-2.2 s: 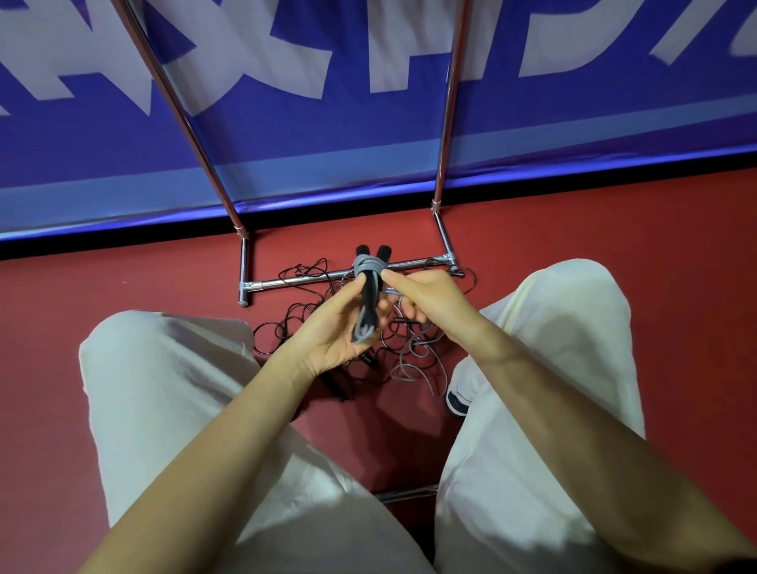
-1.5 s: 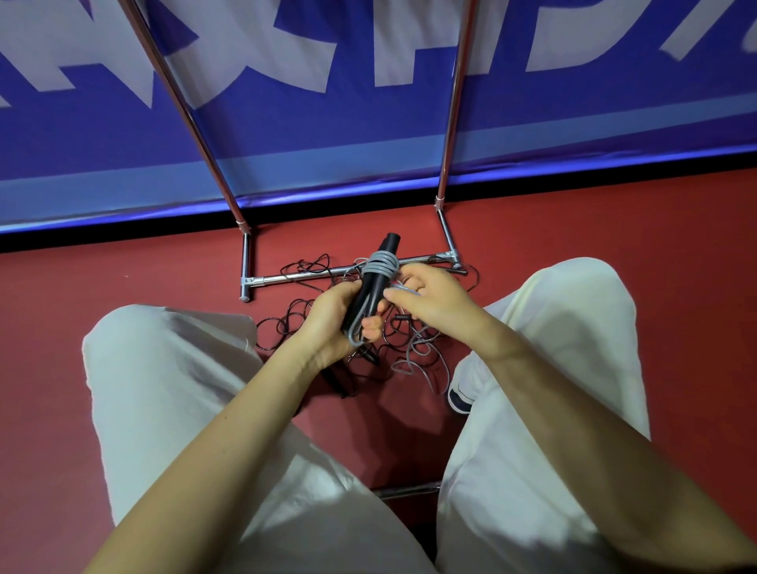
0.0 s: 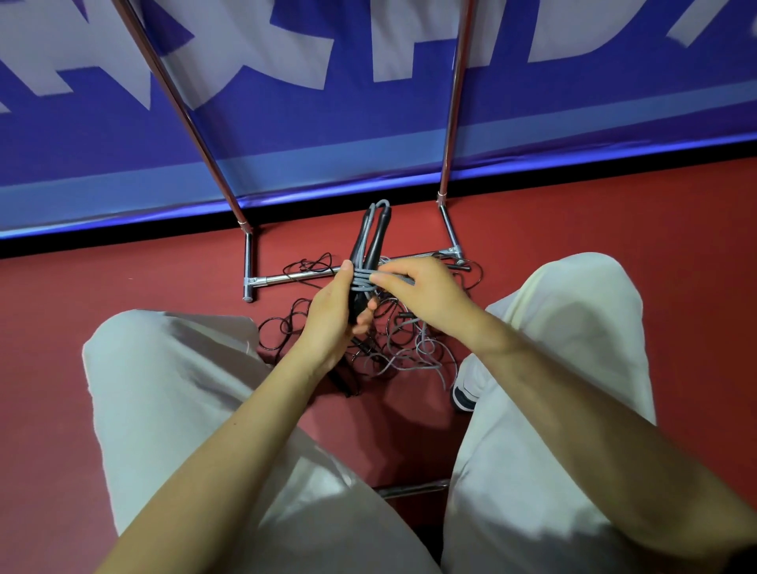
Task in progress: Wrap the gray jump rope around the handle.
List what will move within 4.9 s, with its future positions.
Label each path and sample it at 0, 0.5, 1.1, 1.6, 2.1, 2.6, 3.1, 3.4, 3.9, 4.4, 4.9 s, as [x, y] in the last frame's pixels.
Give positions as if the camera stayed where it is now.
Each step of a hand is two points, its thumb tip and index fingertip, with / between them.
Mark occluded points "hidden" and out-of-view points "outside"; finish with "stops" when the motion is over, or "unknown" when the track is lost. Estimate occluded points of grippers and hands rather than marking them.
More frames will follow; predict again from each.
gray jump rope with black handles: [367, 267] [362, 272] [380, 283] [368, 290] [359, 275] [361, 289] [382, 291] [365, 286] [358, 281] [362, 284] [380, 290]
left hand: [349, 262]/[377, 283] [345, 254]/[382, 280] [368, 269]/[411, 328] [345, 271]/[386, 294] [346, 258]/[380, 282] [350, 259]/[384, 315] [358, 281]/[399, 309] [332, 265]/[384, 298] [344, 268]/[372, 286] [346, 262]/[384, 302] [355, 273]/[400, 302]
right hand: [373, 274]/[370, 285] [378, 283]/[389, 293] [372, 275]/[375, 272] [366, 289]/[363, 288] [390, 266]/[380, 278] [376, 288]/[358, 288] [366, 283]/[393, 289] [372, 288]/[375, 291] [387, 275]/[375, 283] [379, 274]/[365, 270] [368, 282]/[390, 282]

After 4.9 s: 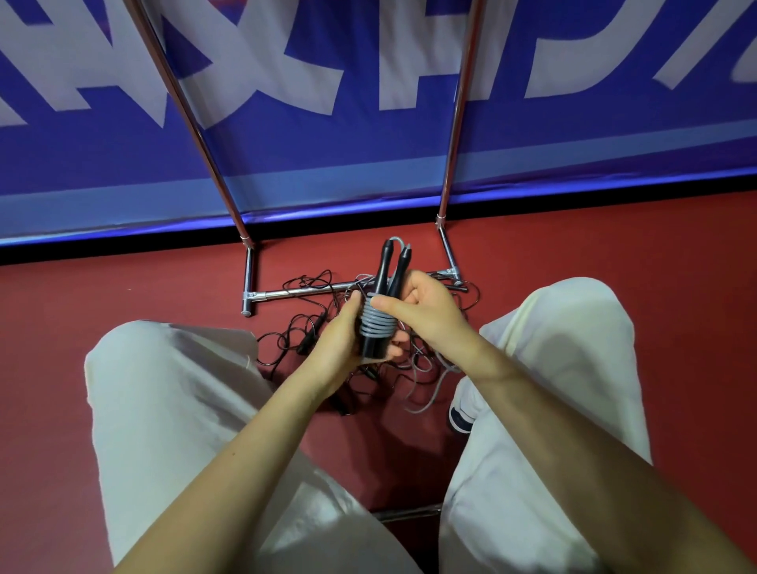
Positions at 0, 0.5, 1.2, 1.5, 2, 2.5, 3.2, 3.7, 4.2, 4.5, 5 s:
gray jump rope with black handles: [382, 308] [361, 302] [361, 294] [363, 302] [385, 297] [386, 301] [354, 309] [356, 299] [358, 317] [382, 322] [328, 296]
left hand: [359, 291]/[402, 320] [345, 283]/[380, 307] [341, 275]/[379, 295] [361, 278]/[383, 321] [358, 300]/[392, 319] [372, 301]/[400, 321] [337, 287]/[372, 309] [346, 273]/[382, 294] [364, 277]/[390, 335] [367, 289]/[403, 310] [316, 270]/[341, 287]
right hand: [371, 300]/[392, 300] [383, 299]/[384, 298] [390, 276]/[392, 291] [380, 292]/[368, 292] [386, 275]/[409, 293] [391, 280]/[406, 298] [379, 306]/[380, 312] [388, 290]/[401, 306] [374, 303]/[361, 301] [371, 303]/[405, 312] [379, 303]/[377, 299]

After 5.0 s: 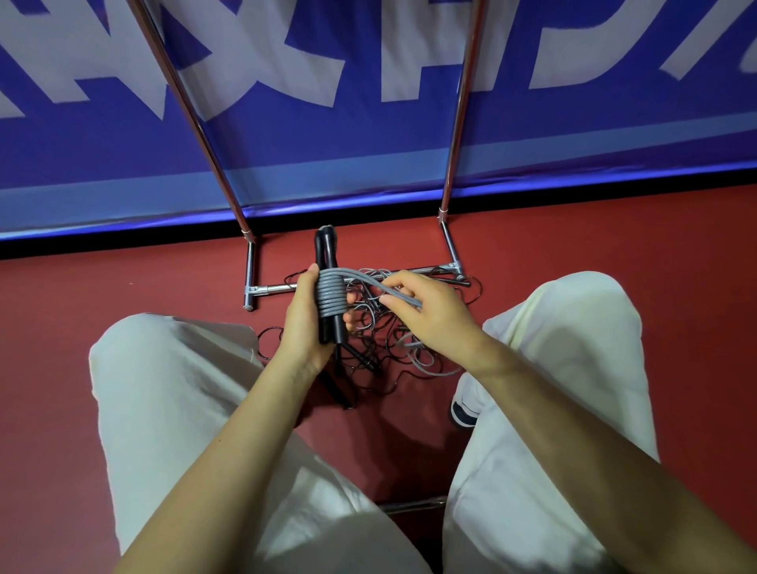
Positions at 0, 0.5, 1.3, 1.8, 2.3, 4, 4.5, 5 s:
gray jump rope with black handles: [331, 290] [349, 297] [373, 314] [374, 316] [358, 302] [361, 306] [368, 329] [386, 324]
left hand: [320, 263]/[344, 281] [339, 269]/[361, 292] [369, 278]/[403, 325] [372, 283]/[404, 312] [348, 281]/[381, 297] [350, 271]/[380, 295] [370, 275]/[402, 341] [372, 286]/[402, 332]
right hand: [383, 297]/[381, 293] [389, 291]/[389, 309] [388, 296]/[389, 306] [376, 293]/[391, 311] [381, 285]/[391, 300] [391, 283]/[398, 300] [379, 298]/[366, 295] [383, 288]/[384, 294]

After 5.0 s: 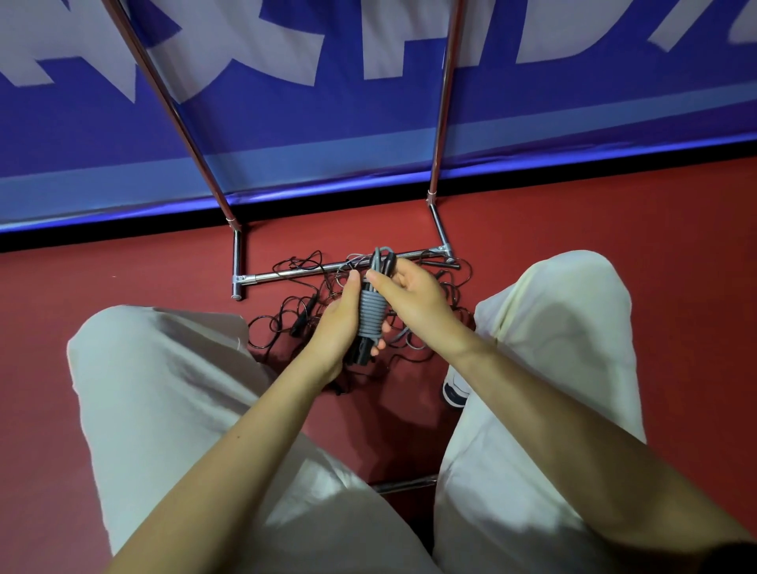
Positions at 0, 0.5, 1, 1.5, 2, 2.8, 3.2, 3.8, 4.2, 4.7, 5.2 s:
gray jump rope with black handles: [373, 308] [352, 289] [344, 306] [349, 292] [348, 292] [365, 307] [350, 299] [361, 321] [375, 316] [343, 290] [352, 307]
left hand: [357, 270]/[389, 316] [341, 255]/[374, 276] [334, 273]/[371, 298] [336, 255]/[374, 280] [340, 254]/[375, 273] [351, 262]/[399, 298] [340, 262]/[377, 284] [371, 272]/[402, 318] [362, 271]/[402, 318] [329, 245]/[367, 281] [349, 265]/[380, 304]
right hand: [368, 272]/[369, 277] [374, 261]/[385, 276] [364, 294]/[369, 301] [372, 272]/[381, 288] [381, 259]/[374, 258] [360, 265]/[396, 285] [361, 271]/[365, 282] [380, 287]/[362, 270] [370, 285]/[380, 279] [374, 267]/[368, 284] [380, 278]/[360, 268]

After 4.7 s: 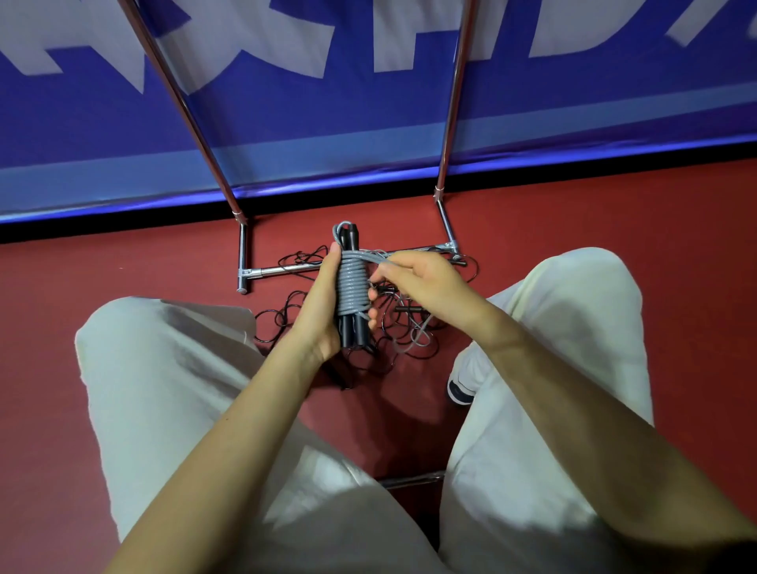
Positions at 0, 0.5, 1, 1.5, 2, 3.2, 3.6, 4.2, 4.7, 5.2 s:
gray jump rope with black handles: [351, 285] [361, 303] [372, 312] [366, 305] [363, 311] [364, 304] [361, 318] [376, 317] [364, 312] [366, 324]
left hand: [339, 240]/[376, 277] [358, 260]/[390, 300] [362, 265]/[396, 301] [359, 258]/[387, 286] [360, 255]/[396, 298] [366, 256]/[380, 289] [373, 257]/[400, 323] [363, 274]/[383, 306] [366, 251]/[386, 301] [358, 255]/[398, 325]
right hand: [383, 263]/[377, 280] [389, 274]/[370, 263] [389, 274]/[408, 290] [373, 272]/[379, 279] [386, 275]/[372, 258] [393, 266]/[411, 274] [380, 268]/[364, 272] [375, 277]/[406, 299] [386, 270]/[392, 280] [378, 286]/[391, 290]

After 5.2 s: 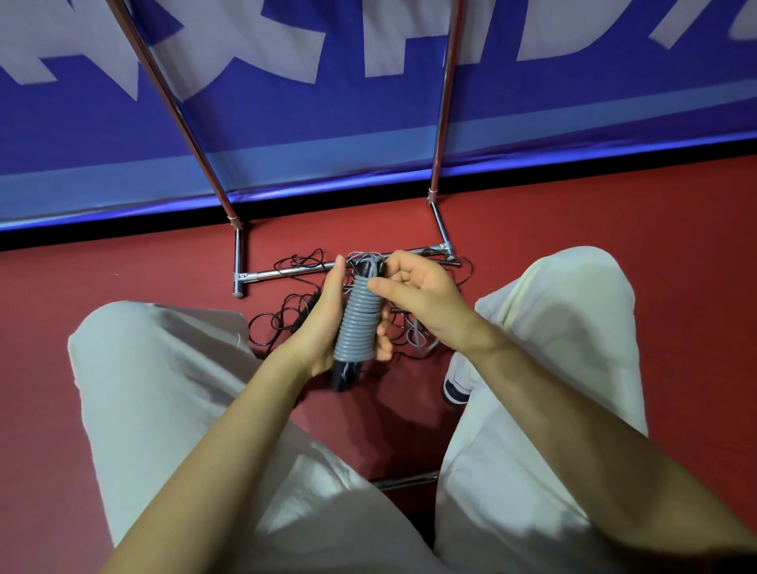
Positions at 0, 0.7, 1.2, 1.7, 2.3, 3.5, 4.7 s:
gray jump rope with black handles: [358, 322] [362, 308] [373, 313] [358, 315] [362, 326] [375, 304] [370, 314]
left hand: [349, 254]/[389, 322] [352, 254]/[381, 315] [366, 263]/[398, 314] [346, 253]/[378, 307] [357, 256]/[392, 331] [363, 269]/[379, 301] [363, 267]/[380, 317]
right hand: [370, 284]/[382, 288] [384, 265]/[389, 263] [380, 278]/[398, 280] [375, 277]/[382, 283] [364, 284]/[384, 281] [387, 272]/[373, 266] [385, 271]/[368, 273]

